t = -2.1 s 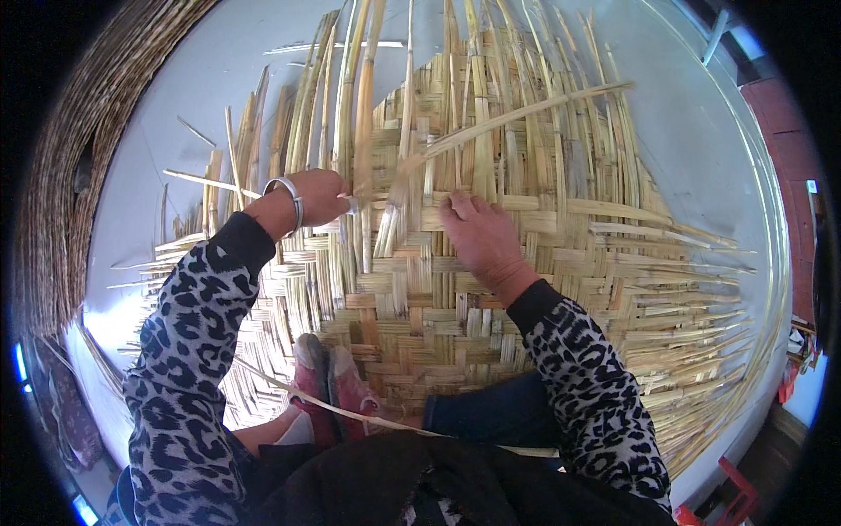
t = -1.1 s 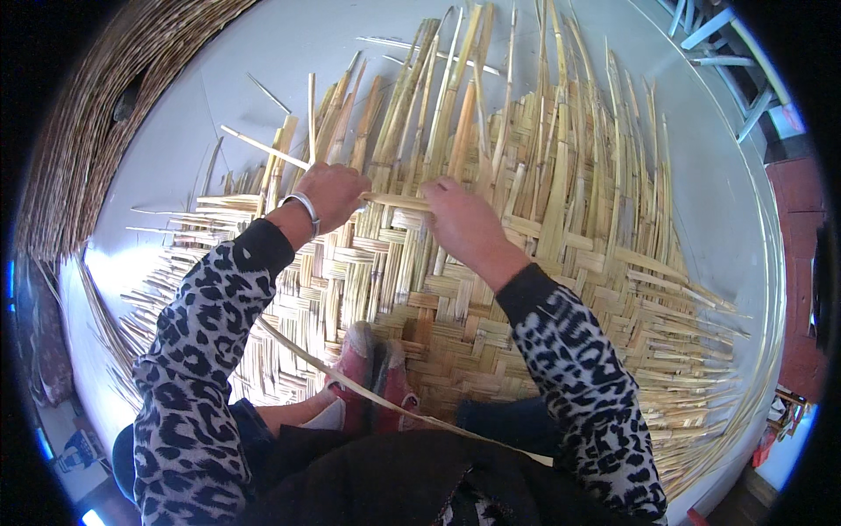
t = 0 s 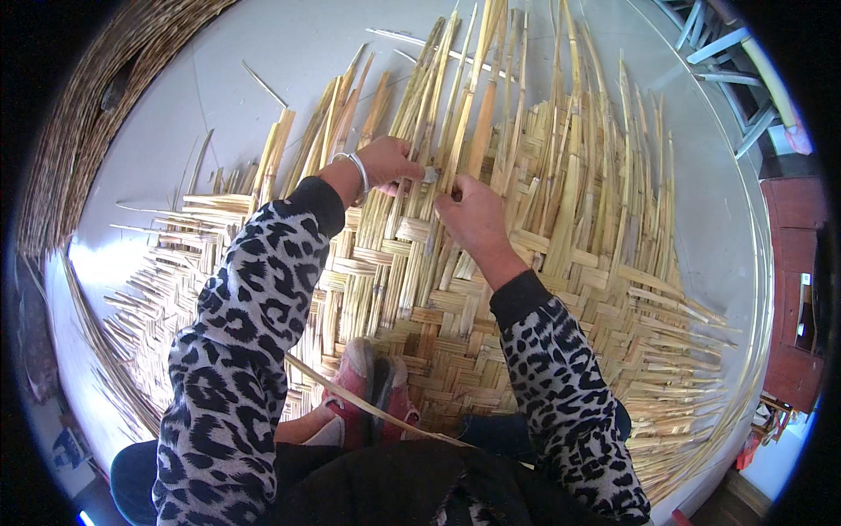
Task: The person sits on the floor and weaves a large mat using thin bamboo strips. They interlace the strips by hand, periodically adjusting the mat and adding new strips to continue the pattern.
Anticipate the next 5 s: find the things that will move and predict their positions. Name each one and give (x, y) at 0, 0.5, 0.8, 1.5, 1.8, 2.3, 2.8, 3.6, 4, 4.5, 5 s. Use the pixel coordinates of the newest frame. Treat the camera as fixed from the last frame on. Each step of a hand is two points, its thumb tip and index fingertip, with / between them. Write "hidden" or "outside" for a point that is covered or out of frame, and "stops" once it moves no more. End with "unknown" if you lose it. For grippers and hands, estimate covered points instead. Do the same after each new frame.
flat pale bamboo strip: (447, 181) (447, 183) (424, 190) (410, 208) (413, 210) (412, 211) (381, 205) (373, 178) (377, 180) stops
left hand: (425, 174)/(415, 172) (429, 180)/(427, 169) (409, 170)/(416, 158) (374, 198)/(363, 188) (383, 198)/(366, 193) (386, 198)/(368, 195) (346, 197)/(331, 197) (328, 169)/(329, 161) (354, 164)/(334, 166) (354, 182)/(337, 180) (357, 188)/(342, 181)
right hand: (440, 196)/(455, 197) (440, 198)/(453, 199) (431, 215)/(435, 202) (449, 236)/(436, 218) (446, 228)/(438, 221) (449, 235)/(433, 213) (425, 224)/(417, 211) (371, 195)/(384, 193) (372, 200)/(388, 203) stops

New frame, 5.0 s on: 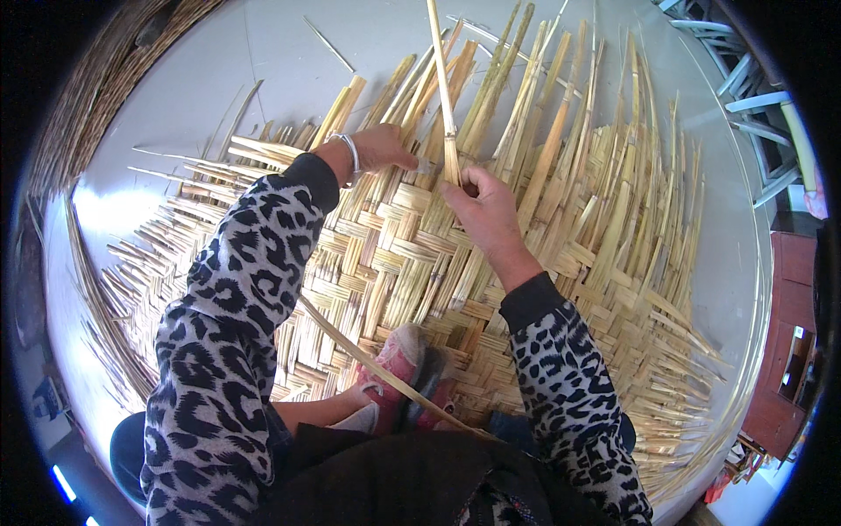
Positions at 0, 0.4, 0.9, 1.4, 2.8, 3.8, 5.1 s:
flat pale bamboo strip: (452, 168) (450, 165) (439, 166) (412, 178) (362, 141) (372, 140) (346, 152)
left hand: (417, 168)/(398, 158) (420, 168)/(405, 163) (416, 160)/(418, 153) (355, 152)/(357, 140) (343, 129)/(342, 123) (360, 130)/(361, 129) (317, 134)/(307, 140)
right hand: (444, 185)/(453, 193) (440, 180)/(452, 179) (436, 180)/(446, 174) (440, 186)/(441, 174) (367, 152)/(380, 147) (374, 154)/(385, 146) (372, 166)/(375, 161)

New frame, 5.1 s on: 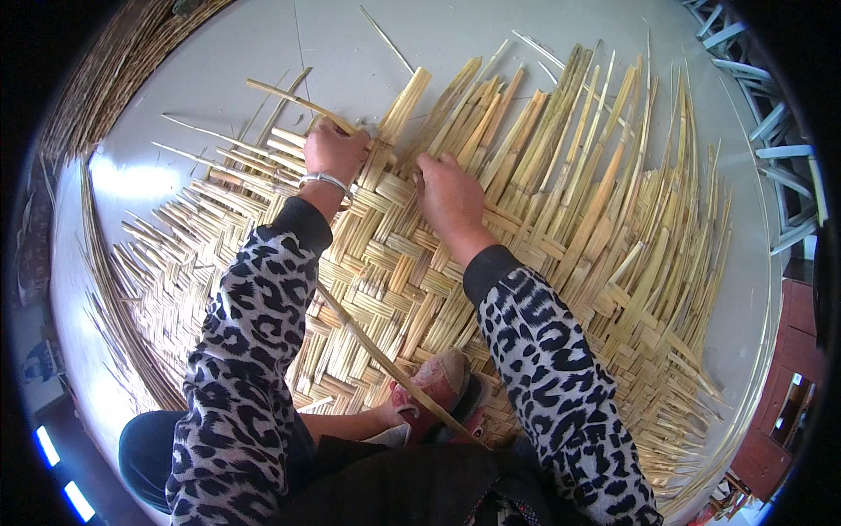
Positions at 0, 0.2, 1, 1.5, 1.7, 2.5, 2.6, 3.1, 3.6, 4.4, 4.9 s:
flat pale bamboo strip: (401, 160) (400, 163) (390, 164) (391, 174) (397, 178) (429, 191) (441, 190) stops
long wide bamboo strip: (392, 370) (392, 370) (392, 370) (392, 370) (392, 370) (392, 370) (392, 370) (446, 458) (538, 476) (570, 450) (637, 443)
left hand: (364, 133)/(351, 138) (366, 131)/(355, 138) (360, 129)/(354, 138) (350, 150)/(335, 151) (343, 148)/(322, 150) (409, 209)/(420, 175) (409, 215)/(415, 181) (469, 378)/(451, 356) (490, 429)/(464, 412) (425, 366)/(393, 343) (394, 337)/(348, 321)
right hand: (421, 177)/(425, 172) (424, 181)/(423, 176) (415, 191)/(403, 170) (419, 202)/(405, 179) (424, 215)/(412, 192) (435, 257)/(438, 227) (444, 302)/(446, 272) (500, 478)/(500, 463) (579, 467)/(585, 458) (643, 448)/(656, 447) (660, 430)/(669, 431)

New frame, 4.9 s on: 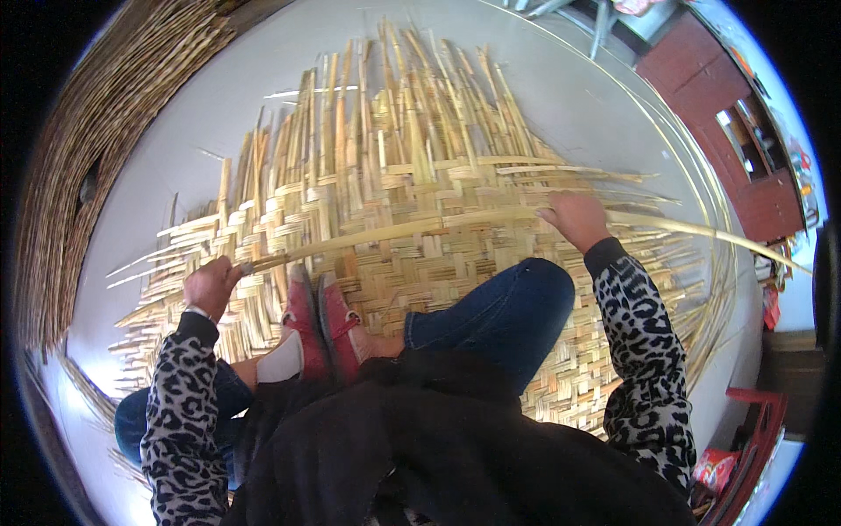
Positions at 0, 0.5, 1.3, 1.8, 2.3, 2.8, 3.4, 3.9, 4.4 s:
long wide bamboo strip: (480, 218) (487, 193) (471, 172) (458, 166) (450, 157) (375, 145) (359, 194) (356, 239) (356, 239)
left hand: (248, 267)/(227, 277) (283, 260)/(259, 271) (280, 230)/(267, 237) (228, 258)/(218, 261) (205, 236)/(201, 237) (200, 223)/(189, 230) (285, 273)/(275, 263) (288, 283)/(289, 290) (313, 295)/(291, 295)
right hand: (540, 213)/(559, 210) (579, 179)/(589, 174) (472, 183)/(478, 177) (488, 157)/(488, 153) (501, 164)/(504, 160) (506, 158)/(511, 155) (487, 182)/(482, 175) (458, 218)/(453, 209) (385, 337)/(398, 332)

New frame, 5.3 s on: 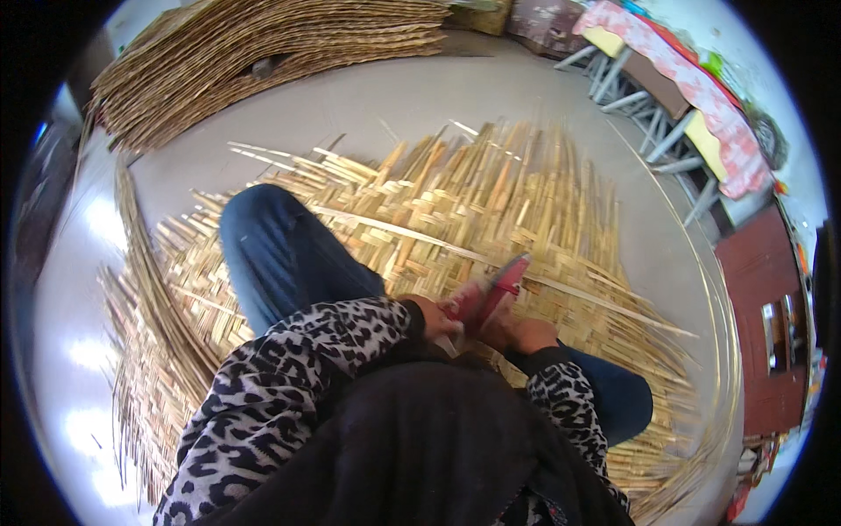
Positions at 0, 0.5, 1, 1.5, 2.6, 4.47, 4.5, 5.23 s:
left hand: (446, 333)/(452, 333) (461, 341)/(455, 327) (212, 339)/(207, 350) (213, 340)/(218, 345) (194, 341)/(192, 352) (178, 380)/(181, 389) (176, 380)/(180, 388) (211, 334)/(217, 342)
right hand: (510, 329)/(519, 332) (517, 325)/(526, 328) (516, 317)/(533, 329) stops

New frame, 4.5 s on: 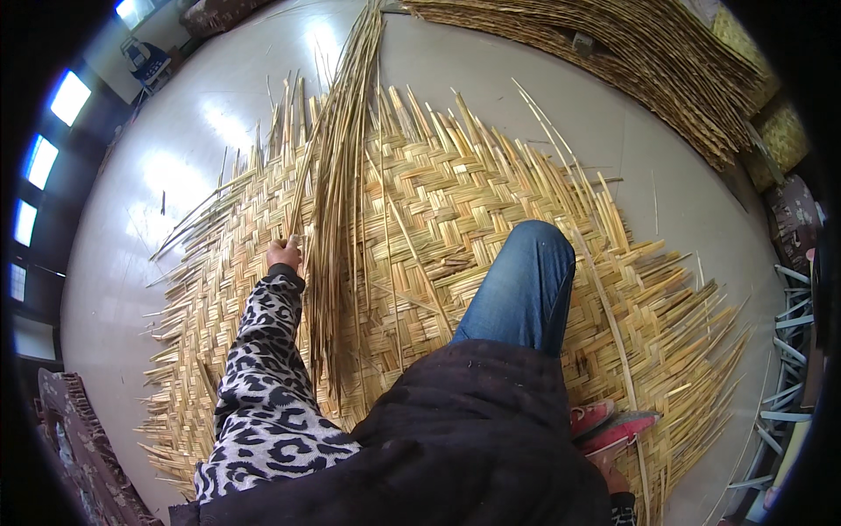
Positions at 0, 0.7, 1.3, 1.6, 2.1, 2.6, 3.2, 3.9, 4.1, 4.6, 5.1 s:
thin bamboo strip: (389, 250) (389, 250) (383, 242) (381, 213) (755, 204) (700, 494) (702, 449) (679, 440) (678, 431) (671, 407) (670, 409)
thin bamboo strip: hidden (356, 244) (373, 245) (371, 216) (775, 174) (710, 499) (675, 459) (679, 449) (678, 444) (671, 425) (671, 420)
left hand: (296, 235)/(292, 244) (373, 234)/(370, 244) (395, 240)/(387, 249) (387, 202)/(385, 213) (723, 348)/(729, 336) (680, 481)/(683, 483) (697, 433)/(691, 425) (669, 440)/(661, 434) (668, 429)/(663, 426) (656, 400)/(654, 400) (660, 403)/(656, 405)
right hand: (606, 461)/(605, 475) (604, 461)/(605, 473) (602, 462)/(601, 473) (600, 461)/(600, 473) (684, 452)/(670, 435) (709, 514)/(718, 496) (673, 456)/(652, 453) (682, 443)/(677, 441) (681, 436)/(675, 431) (673, 408)/(666, 403) (673, 406)/(667, 402)

